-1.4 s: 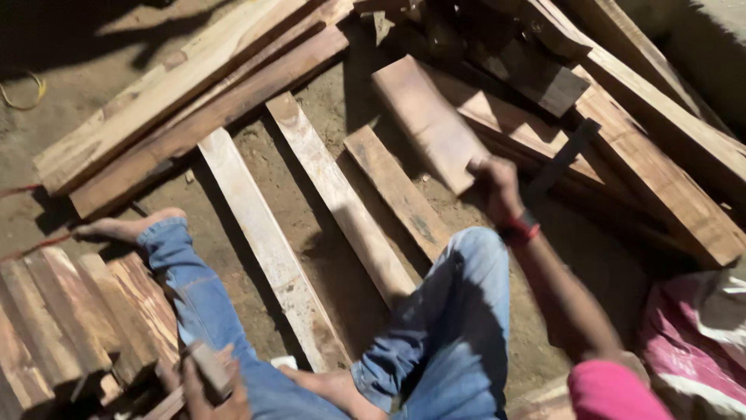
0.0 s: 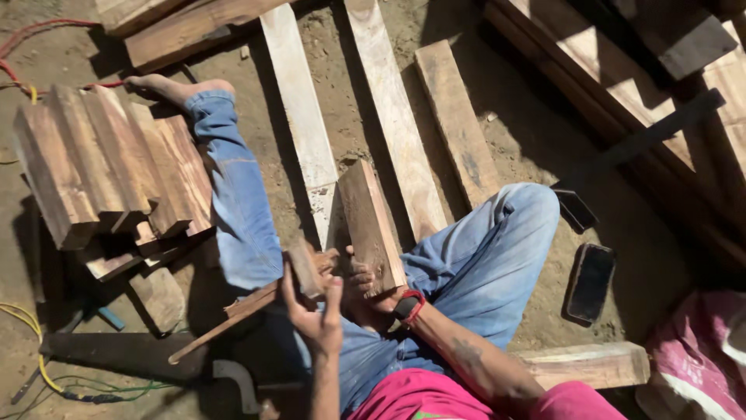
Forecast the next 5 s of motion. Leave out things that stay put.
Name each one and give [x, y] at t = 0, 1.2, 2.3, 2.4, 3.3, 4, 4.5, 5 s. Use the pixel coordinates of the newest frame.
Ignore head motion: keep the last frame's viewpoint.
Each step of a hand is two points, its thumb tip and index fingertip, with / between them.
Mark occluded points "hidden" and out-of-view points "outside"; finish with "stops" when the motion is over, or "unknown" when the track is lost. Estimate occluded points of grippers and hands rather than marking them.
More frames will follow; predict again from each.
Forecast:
wooden marking gauge: [291, 280] [332, 277] [334, 227] [333, 228] [331, 275] [336, 279] [327, 304] [302, 250]
short reddish wooden block: [372, 228] [369, 222] [368, 222] [369, 222] [368, 224] [371, 226] [370, 223] [339, 255]
left hand: [334, 279]/[291, 259] [373, 276]/[351, 248] [364, 227]/[358, 209] [365, 231]/[351, 204] [373, 279]/[349, 246] [366, 285]/[352, 254] [359, 310]/[345, 279] [356, 257]/[306, 224]
right hand: [373, 253]/[350, 251] [378, 237]/[352, 242] [376, 228]/[355, 221] [375, 229]/[354, 223] [376, 236]/[351, 240] [364, 241]/[355, 237] [369, 228]/[351, 235] [350, 260]/[328, 260]

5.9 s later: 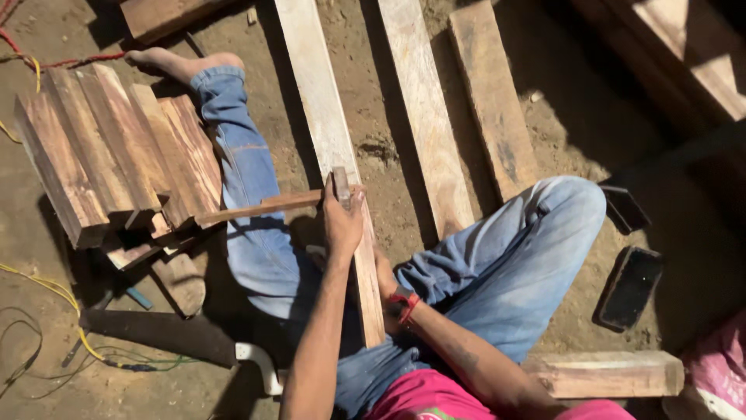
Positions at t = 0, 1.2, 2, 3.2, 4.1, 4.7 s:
wooden marking gauge: [322, 196] [318, 202] [291, 177] [337, 267] [337, 216] [341, 210]
short reddish wooden block: [366, 266] [364, 267] [347, 238] [372, 208] [372, 208] [378, 212]
left hand: [360, 187]/[333, 165] [358, 197]/[333, 170] [323, 167]/[303, 150] [375, 260]/[353, 238] [360, 207]/[362, 192] [373, 223]/[359, 192]
right hand: [366, 238]/[342, 246] [364, 232]/[342, 241] [365, 210]/[340, 214] [385, 219]/[357, 225] [383, 211]/[357, 212] [388, 218]/[363, 221]

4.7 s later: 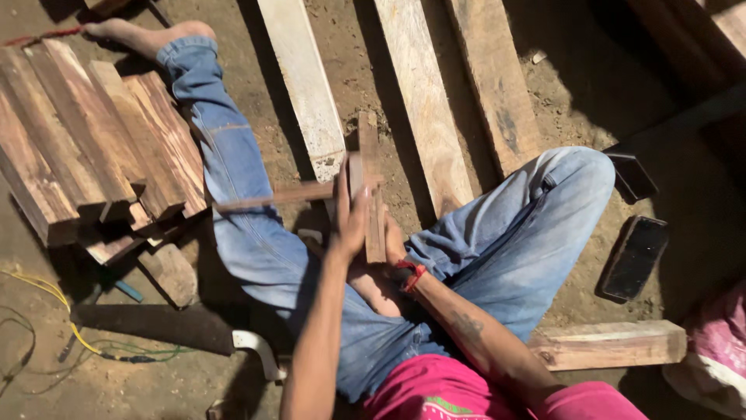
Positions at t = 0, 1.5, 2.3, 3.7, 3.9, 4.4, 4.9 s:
wooden marking gauge: [332, 189] [303, 242] [294, 212] [295, 170] [288, 182] [291, 282] outside
short reddish wooden block: [372, 189] [343, 240] [348, 249] [354, 223] [357, 219] [342, 226] outside
left hand: [367, 202]/[350, 169] [346, 241]/[315, 221] [337, 203]/[316, 187] [327, 160]/[305, 131] [323, 159]/[287, 131] [358, 276]/[300, 255] [76, 159]/outside
right hand: [382, 195]/[357, 200] [351, 212]/[331, 225] [356, 222]/[342, 228] [357, 196]/[333, 211] [349, 198]/[328, 201] [349, 199]/[328, 211] [387, 175]/[376, 162]

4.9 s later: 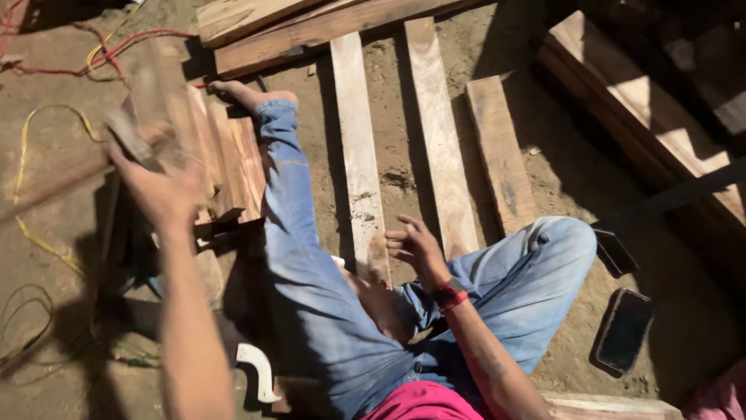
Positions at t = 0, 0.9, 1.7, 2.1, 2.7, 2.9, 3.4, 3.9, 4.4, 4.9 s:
wooden marking gauge: [119, 146] hidden [352, 242] [322, 277] [360, 278] [353, 285] [366, 247] [369, 233] [368, 243] [356, 290]
short reddish wooden block: [163, 117] [152, 132] stops
short brown wooden block: [705, 70] [737, 82] [434, 222] [415, 233] [407, 225] stops
left hand: [192, 162]/[103, 133] [397, 307]/[362, 276] [386, 266]/[375, 252] [346, 295]/[331, 279] [387, 297]/[370, 274] [388, 291]/[365, 276] [399, 258]/[382, 232] [403, 249]/[386, 223] [397, 254]/[388, 221] [392, 300]/[373, 270]
right hand: [410, 226]/[400, 217] outside [474, 280]/[440, 271] [454, 274]/[399, 271] [409, 251]/[380, 255] [405, 253]/[378, 256] [398, 257]/[376, 260] [396, 255]/[378, 255] [402, 250]/[384, 246] [397, 257]/[376, 258]

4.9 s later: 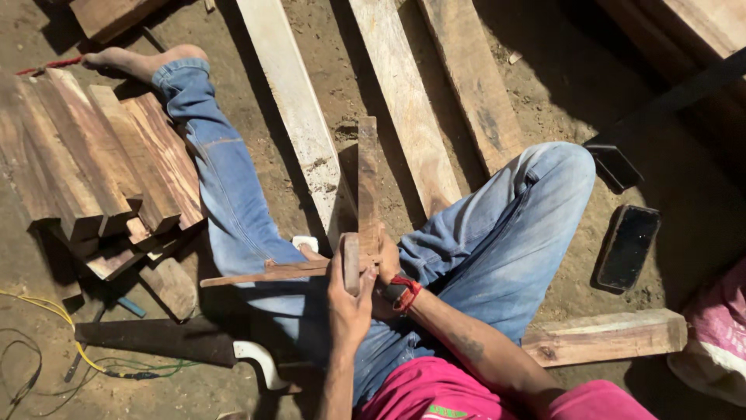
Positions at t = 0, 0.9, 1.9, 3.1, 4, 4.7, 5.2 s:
wooden marking gauge: [331, 267] [302, 255] [287, 218] [299, 246] [282, 172] [295, 197] [260, 144]
short brown wooden block: [368, 190] [356, 221] [341, 254] [343, 243] [346, 237] [344, 224] [334, 230]
left hand: [372, 269]/[345, 240] [347, 258]/[305, 231] [324, 207]/[303, 193] [337, 226]/[306, 211] [322, 155]/[284, 128] [337, 189]/[297, 158] [299, 106]/[269, 84]
right hand: [372, 214]/[348, 221] [368, 238]/[346, 242] [355, 248]/[334, 260] [351, 243]/[330, 251] [349, 236]/[329, 242] [346, 210]/[326, 212] [344, 222]/[322, 225]

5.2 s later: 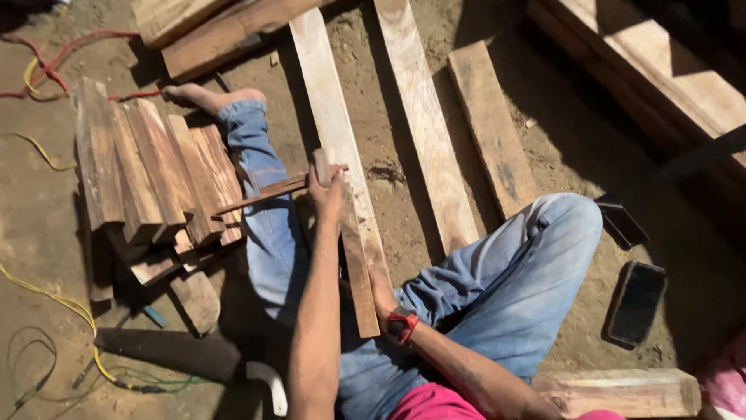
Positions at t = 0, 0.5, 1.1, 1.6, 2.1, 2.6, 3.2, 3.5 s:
wooden marking gauge: [305, 178] [294, 229] [334, 272] [350, 274] [350, 299] [349, 284] [349, 225] [352, 211]
short brown wooden block: [357, 262] [351, 236] [380, 227] stops
left hand: [344, 149]/[320, 129] [297, 238]/[314, 209] [367, 273]/[356, 261] [389, 279]/[364, 256] [389, 299]/[367, 275] [390, 273]/[370, 253] [373, 224]/[366, 203] [391, 212]/[365, 183]
right hand: [367, 256]/[346, 257] [386, 174]/[373, 174] [390, 224]/[366, 235] [393, 238]/[368, 249] [393, 235]/[370, 243] [391, 243]/[364, 252] [391, 232]/[367, 231] [392, 235]/[368, 234]

